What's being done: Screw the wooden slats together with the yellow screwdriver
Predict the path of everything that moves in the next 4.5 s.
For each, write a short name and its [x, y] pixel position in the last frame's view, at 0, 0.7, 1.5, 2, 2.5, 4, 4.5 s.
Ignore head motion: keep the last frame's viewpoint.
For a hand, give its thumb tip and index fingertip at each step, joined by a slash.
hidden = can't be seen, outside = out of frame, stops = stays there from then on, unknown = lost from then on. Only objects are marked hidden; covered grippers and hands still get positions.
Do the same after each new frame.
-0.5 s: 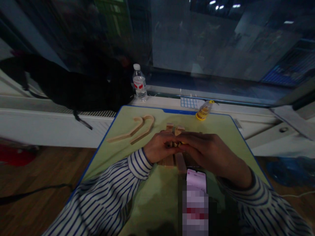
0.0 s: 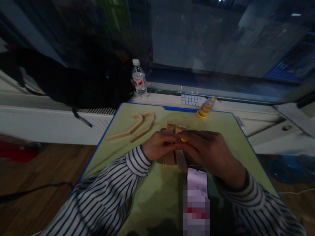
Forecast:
right hand: [180, 146]/[177, 137] [182, 145]/[176, 129] [183, 144]/[181, 136] [182, 141]/[182, 135] [185, 142]/[177, 131] [184, 141]/[182, 132] [185, 143]/[178, 134]

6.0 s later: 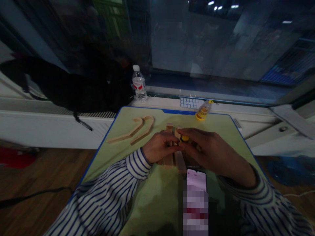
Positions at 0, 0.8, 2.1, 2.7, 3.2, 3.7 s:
yellow and black screwdriver: [185, 138] [184, 137] [185, 139] [188, 139] [191, 143] [191, 148]
right hand: [183, 146]/[175, 131] [181, 142]/[177, 135] [185, 144]/[177, 136] [185, 145]/[180, 137] [190, 152]/[182, 140] [193, 159]/[182, 145]

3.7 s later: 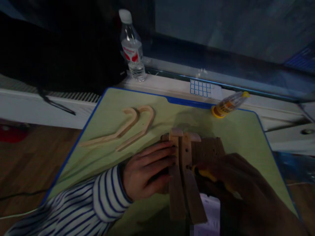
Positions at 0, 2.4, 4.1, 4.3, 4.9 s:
right hand: [213, 191]/[201, 174] [191, 174]/[172, 167] unknown

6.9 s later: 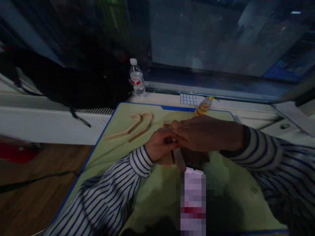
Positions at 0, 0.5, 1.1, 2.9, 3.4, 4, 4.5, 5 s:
yellow and black screwdriver: [176, 133] [176, 134] [177, 135] hidden hidden [185, 142] [183, 143] [186, 144]
left hand: [182, 145]/[182, 139] [182, 146]/[179, 142] [181, 145]/[180, 146] [168, 144]/[175, 139] stops

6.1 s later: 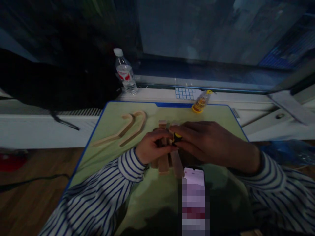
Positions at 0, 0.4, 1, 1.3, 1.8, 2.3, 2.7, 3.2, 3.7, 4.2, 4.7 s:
left hand: [175, 148]/[174, 139] [177, 148]/[173, 141] [178, 146]/[176, 147] [178, 147]/[179, 146] [177, 148]/[174, 141] [176, 146]/[171, 144] [177, 147]/[173, 146] [177, 147]/[173, 149] [178, 148]/[174, 141] [177, 147]/[174, 143] [176, 147]/[175, 146]
right hand: [178, 147]/[168, 129] [176, 143]/[170, 136] [175, 145]/[171, 136] [177, 145]/[172, 136] [175, 143]/[173, 134] [177, 143]/[166, 133] [179, 146]/[171, 137] [180, 144]/[172, 135] [174, 144]/[169, 133] stops

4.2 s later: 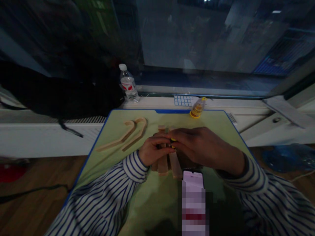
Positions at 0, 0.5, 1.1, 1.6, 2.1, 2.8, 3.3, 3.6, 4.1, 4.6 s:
yellow and black screwdriver: [174, 140] [174, 140] [173, 140] [172, 141] [173, 141] [174, 140] [178, 137] [197, 138] [216, 145] [212, 152]
left hand: [176, 151]/[173, 148] [175, 150]/[174, 150] [176, 152]/[174, 143] [177, 151]/[173, 148] [176, 151]/[174, 150] [177, 150]/[176, 151] [174, 149]/[177, 141] [170, 140]/[173, 137] [161, 135]/[164, 132] [161, 174]/[165, 161]
right hand: [176, 147]/[166, 139] [174, 147]/[167, 137] [172, 148]/[167, 139] [171, 148]/[164, 142] [173, 146]/[168, 137] [172, 146]/[169, 138] [177, 142]/[170, 134] [199, 142]/[193, 132] [221, 154]/[220, 145] [219, 166]/[217, 156]

